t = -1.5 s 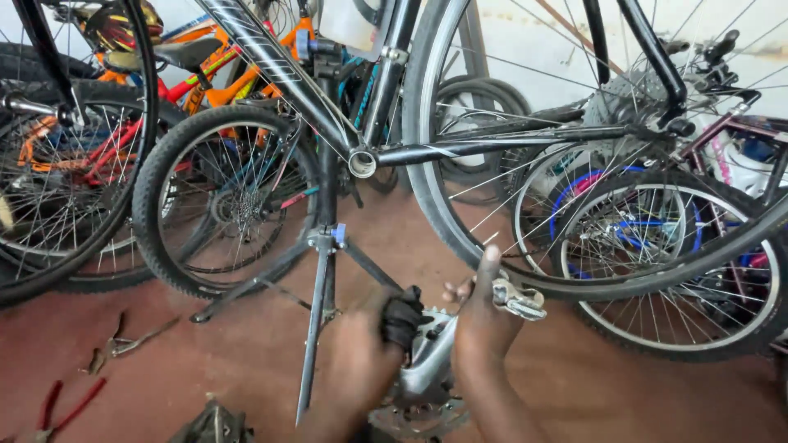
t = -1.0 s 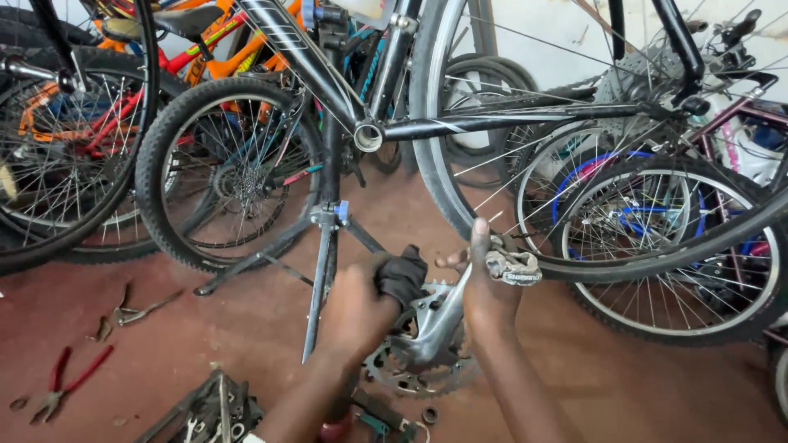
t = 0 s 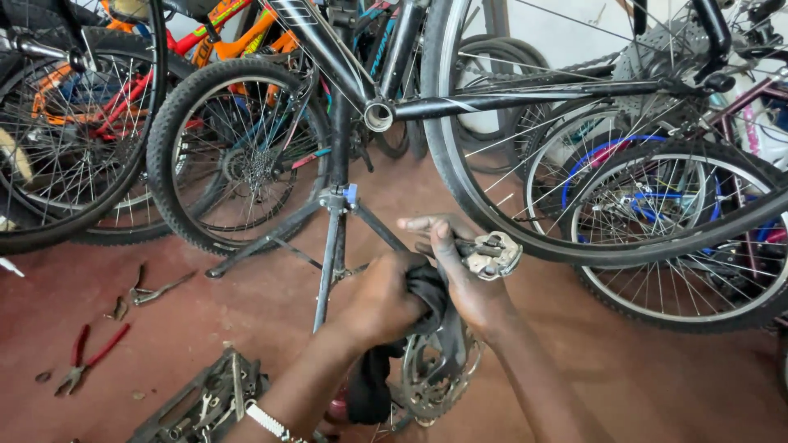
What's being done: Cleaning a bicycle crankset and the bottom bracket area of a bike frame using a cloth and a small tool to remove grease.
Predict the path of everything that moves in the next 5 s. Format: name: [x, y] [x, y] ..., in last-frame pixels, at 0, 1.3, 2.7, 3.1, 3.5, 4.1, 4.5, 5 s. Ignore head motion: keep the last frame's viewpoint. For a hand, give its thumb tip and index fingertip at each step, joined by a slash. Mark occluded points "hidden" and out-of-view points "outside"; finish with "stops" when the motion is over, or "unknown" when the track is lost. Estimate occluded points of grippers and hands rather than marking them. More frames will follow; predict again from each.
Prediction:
silver crankset with pedal: [448, 345] [481, 317] [485, 260] [481, 262] [464, 313] [454, 340] [468, 317] [478, 297]
black cloth: [416, 308] [439, 316] [460, 305] [446, 297] [452, 305] [442, 311] [409, 293] [342, 341]
left hand: [417, 285]/[414, 293] [448, 308]/[452, 241] [482, 330]/[481, 289] [456, 311]/[435, 284] [432, 322]/[436, 296] [434, 332]/[440, 298] [405, 278]/[404, 257] [418, 327]/[412, 285]
right hand: [440, 218]/[411, 223] [561, 196]/[481, 176] [573, 201]/[511, 184] [531, 201]/[480, 220] [507, 202]/[477, 230] [509, 207]/[476, 238] [581, 206]/[533, 232] [609, 215]/[572, 226]

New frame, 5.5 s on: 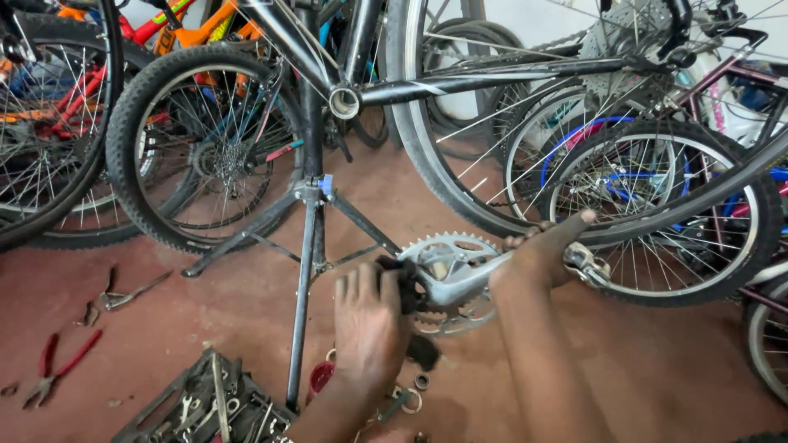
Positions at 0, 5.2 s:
black cloth: [404, 289] [385, 198]
right hand: [600, 216]/[550, 230] [445, 144]/[408, 140]

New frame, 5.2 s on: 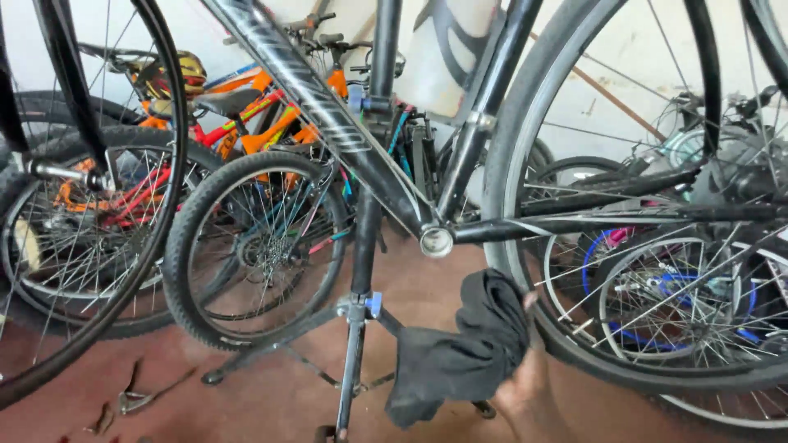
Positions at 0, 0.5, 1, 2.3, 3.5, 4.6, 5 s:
black cloth: [468, 347] [480, 348] [492, 349] [426, 427] [403, 328] [421, 351] [476, 417]

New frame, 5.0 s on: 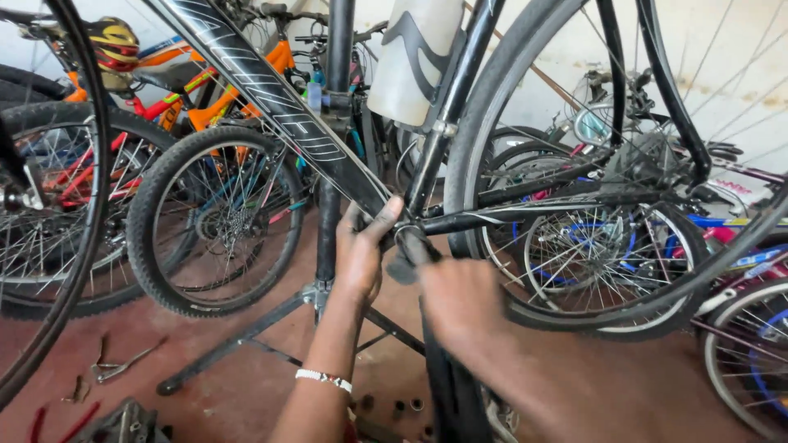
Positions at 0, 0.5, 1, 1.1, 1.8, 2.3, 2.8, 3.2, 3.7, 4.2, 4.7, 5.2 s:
black cloth: [449, 375] [387, 341] [390, 350] [393, 331] [437, 393] outside outside outside [403, 385] [438, 376] [448, 389] [417, 394]
small teal folding multi-tool: hidden hidden hidden hidden hidden outside outside [392, 390] [428, 343] [458, 329] [458, 332] [438, 302]
left hand: [395, 205]/[387, 200] [404, 206]/[389, 201] [398, 209]/[385, 204] [398, 208]/[385, 202] [413, 349]/[415, 354] outside outside [389, 394]/[387, 391] [406, 329]/[418, 325] [439, 308]/[446, 305] [440, 305]/[447, 298] [417, 318]/[432, 271]
right hand: [436, 288]/[422, 272] [397, 302]/[412, 286] [410, 238]/[406, 256] [407, 234]/[400, 250] [425, 361]/[423, 350] outside [388, 438]/[387, 439] [399, 396]/[398, 394] [445, 355]/[439, 339] [458, 316]/[460, 309] [470, 305]/[445, 318] [435, 328]/[420, 311]

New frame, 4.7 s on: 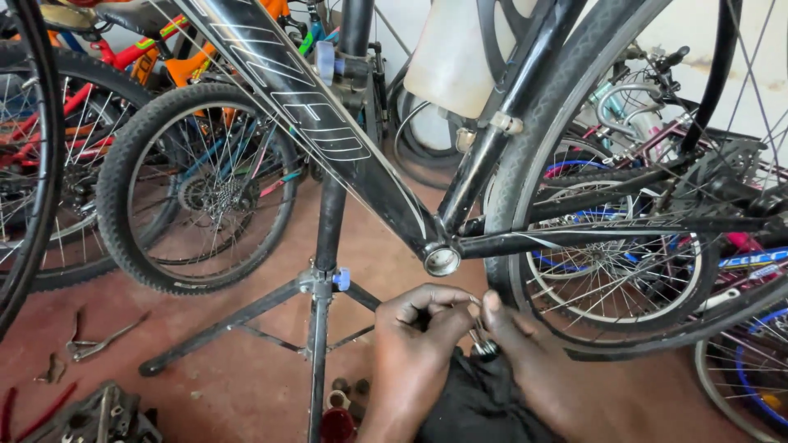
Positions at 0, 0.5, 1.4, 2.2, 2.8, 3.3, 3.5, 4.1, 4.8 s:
black cloth: [474, 404] [444, 412] [475, 437] [453, 409] [449, 407] [443, 410] [447, 409] [433, 391] [440, 391]
small teal folding multi-tool: [480, 338] [469, 314] [497, 354] [452, 298] [460, 290] [458, 289] hidden hidden hidden
left hand: [466, 313]/[473, 305] [444, 329]/[460, 277] [467, 329]/[467, 312] [427, 270]/[452, 272] [426, 277]/[449, 278] [426, 273]/[450, 277] [426, 276]/[447, 285] [429, 271]/[423, 244] [429, 276]/[422, 248]
right hand: [492, 309]/[461, 318] [466, 343]/[448, 323] [497, 302]/[479, 288] [462, 298]/[468, 282] [464, 304]/[468, 289] [455, 304]/[462, 296] [461, 302]/[462, 298] [457, 303]/[457, 287] [462, 311]/[468, 294]

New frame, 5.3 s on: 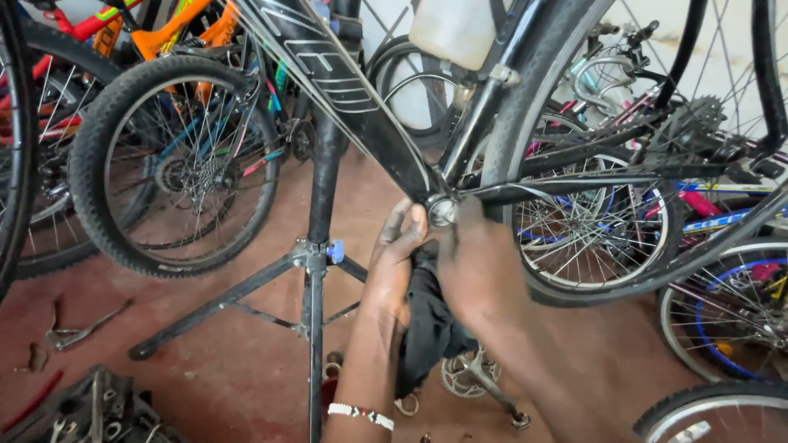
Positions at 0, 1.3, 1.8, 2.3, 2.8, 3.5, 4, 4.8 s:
black cloth: [428, 322] [416, 291] [420, 321] [414, 317] [411, 331] [421, 309] [431, 322] [448, 284]
left hand: [422, 206]/[413, 193] [409, 243]/[408, 231] [387, 166]/[417, 180] [395, 178]/[398, 181] [401, 168]/[398, 171] [397, 166]/[396, 164] [401, 171]/[396, 165] [407, 169]/[403, 164]
right hand: [456, 224]/[451, 225] [473, 257]/[452, 255] [410, 221]/[422, 201] [429, 238]/[428, 209] [427, 217]/[424, 210] [414, 227]/[420, 192] [431, 226]/[432, 208] [458, 222]/[449, 214]

